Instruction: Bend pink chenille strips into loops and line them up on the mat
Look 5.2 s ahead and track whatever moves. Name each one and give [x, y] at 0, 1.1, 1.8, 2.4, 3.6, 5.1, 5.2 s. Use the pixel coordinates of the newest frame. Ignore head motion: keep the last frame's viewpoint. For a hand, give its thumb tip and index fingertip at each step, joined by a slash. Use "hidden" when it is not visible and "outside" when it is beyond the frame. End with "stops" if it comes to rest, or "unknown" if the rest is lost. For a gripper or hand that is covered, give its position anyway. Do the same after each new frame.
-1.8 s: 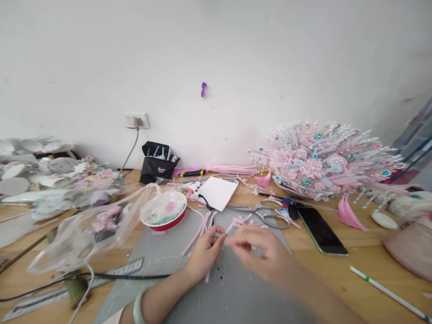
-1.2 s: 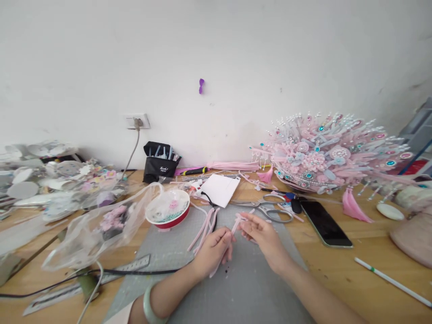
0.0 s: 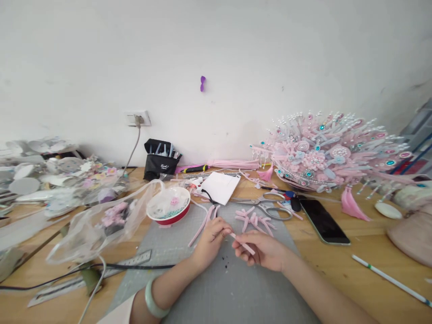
left hand: [229, 227]/[231, 236] [235, 248]/[236, 232] [234, 242]/[236, 225] [240, 236]/[241, 239] [240, 236]/[237, 245] [238, 230]/[244, 238] [237, 231]/[241, 238]
right hand: [235, 236]/[233, 248] [235, 239]/[231, 238] [237, 232]/[233, 236] [236, 227]/[231, 231] [238, 227]/[238, 234] [241, 222]/[236, 227] [241, 223]/[236, 227]

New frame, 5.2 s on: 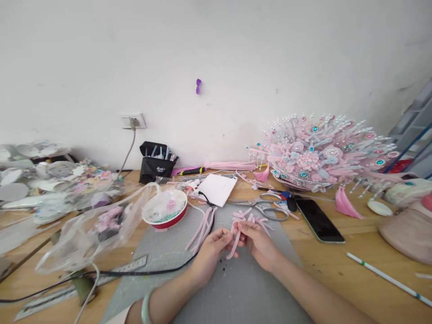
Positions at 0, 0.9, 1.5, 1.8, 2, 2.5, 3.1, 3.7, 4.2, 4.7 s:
pink chenille strip: [236, 241] [235, 240] [232, 238] [235, 243] [238, 244] [237, 234] [236, 231] [234, 247] [235, 242] [232, 239]
left hand: [234, 232]/[238, 240] [238, 242]/[237, 245] [235, 243]/[231, 254] [234, 252]/[232, 266] [236, 255]/[234, 272] [234, 239]/[230, 250] [234, 238]/[231, 245] [231, 249]/[234, 254] [227, 245]/[232, 249] [230, 241]/[231, 244]
right hand: [238, 224]/[233, 228] [237, 229]/[235, 238] [237, 229]/[234, 227] [235, 251]/[232, 251] [236, 254]/[237, 257] [235, 238]/[239, 244] [234, 234]/[236, 240] [241, 252]/[242, 258] [236, 244]/[240, 248] [237, 241]/[233, 246]

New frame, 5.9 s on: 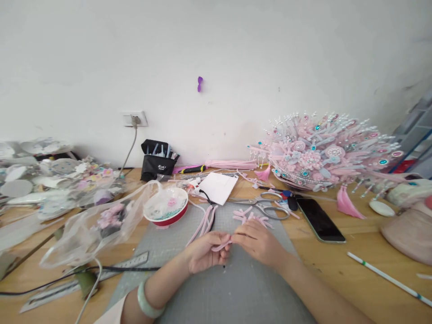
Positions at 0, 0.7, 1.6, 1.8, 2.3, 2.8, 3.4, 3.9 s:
pink chenille strip: [223, 245] [233, 245] [235, 251] [230, 229] [235, 237] [237, 231] [237, 237] [238, 241]
left hand: [232, 236]/[229, 245] [236, 246]/[228, 249] [235, 253]/[233, 260] [232, 233]/[225, 242] [236, 243]/[230, 251] [233, 235]/[229, 246] [236, 241]/[233, 250] [237, 245]/[235, 253]
right hand: [238, 241]/[231, 242] [238, 246]/[236, 251] [240, 249]/[242, 256] [239, 227]/[235, 228] [238, 231]/[237, 235] [234, 234]/[240, 239] [245, 227]/[238, 226] [246, 233]/[238, 232]

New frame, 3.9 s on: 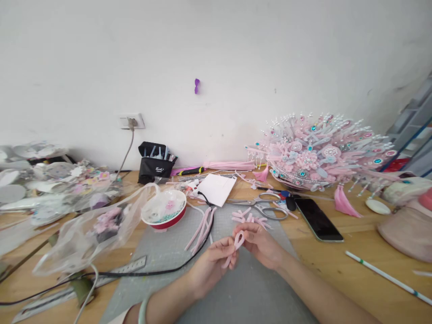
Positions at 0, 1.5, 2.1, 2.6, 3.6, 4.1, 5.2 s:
pink chenille strip: [237, 243] [232, 236] [233, 237] [228, 232] stops
left hand: [236, 247]/[234, 254] [232, 236]/[231, 248] [229, 229]/[228, 237] [225, 225]/[222, 236] [232, 234]/[231, 241] [231, 231]/[228, 239] [226, 226]/[223, 238]
right hand: [245, 234]/[237, 234] [233, 234]/[234, 238] [230, 235]/[233, 243] [233, 235]/[234, 243] [234, 236]/[235, 245] [236, 233]/[238, 242] [235, 239]/[239, 249]

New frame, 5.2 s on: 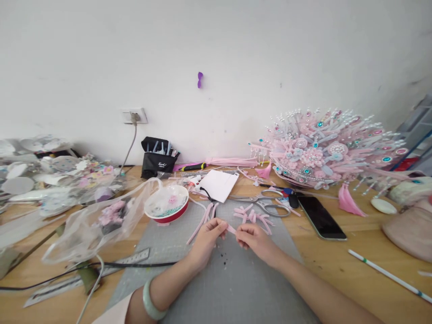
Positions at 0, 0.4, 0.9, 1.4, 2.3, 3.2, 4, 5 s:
pink chenille strip: [230, 229] [231, 230] [230, 225] [230, 234] [227, 229] [234, 223] [235, 246] [241, 248]
pink chenille loop: hidden hidden hidden hidden hidden hidden [244, 222] [237, 233]
left hand: [228, 222]/[225, 233] [229, 225]/[225, 234] [225, 219]/[225, 227] [230, 225]/[228, 231] [229, 226]/[228, 234] [231, 228]/[232, 236] [236, 250]/[237, 235] [237, 252]/[245, 247]
right hand: [237, 235]/[241, 244] [238, 234]/[246, 242] [233, 230]/[234, 241] [233, 240]/[235, 252] [233, 236]/[233, 241] [242, 230]/[238, 232] [247, 229]/[245, 232] [259, 220]/[256, 215]

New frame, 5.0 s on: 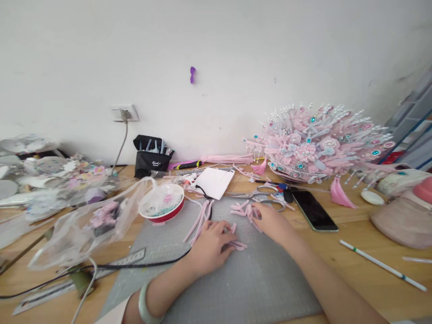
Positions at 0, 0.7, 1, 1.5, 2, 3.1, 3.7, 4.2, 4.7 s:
pink chenille loop: [256, 212] [258, 213] [261, 197] [237, 233] [235, 237] [235, 239] hidden hidden hidden
pink chenille loop: hidden [252, 219] [252, 219] [252, 219] [249, 216] [248, 218] [238, 242] stops
pink chenille loop: hidden hidden hidden hidden hidden hidden [243, 218] [243, 223] [237, 227]
left hand: [233, 248]/[241, 242] [231, 244]/[235, 246] [230, 243]/[236, 240] [235, 247]/[238, 231] [236, 251]/[241, 244] [238, 254]/[240, 242] stops
right hand: [255, 216]/[252, 211] [257, 216]/[258, 222] [258, 206]/[258, 211] [243, 242]/[242, 245] [251, 221]/[255, 225] [247, 220]/[249, 218] [244, 239]/[242, 241] [251, 229]/[252, 232] [249, 231]/[249, 236]

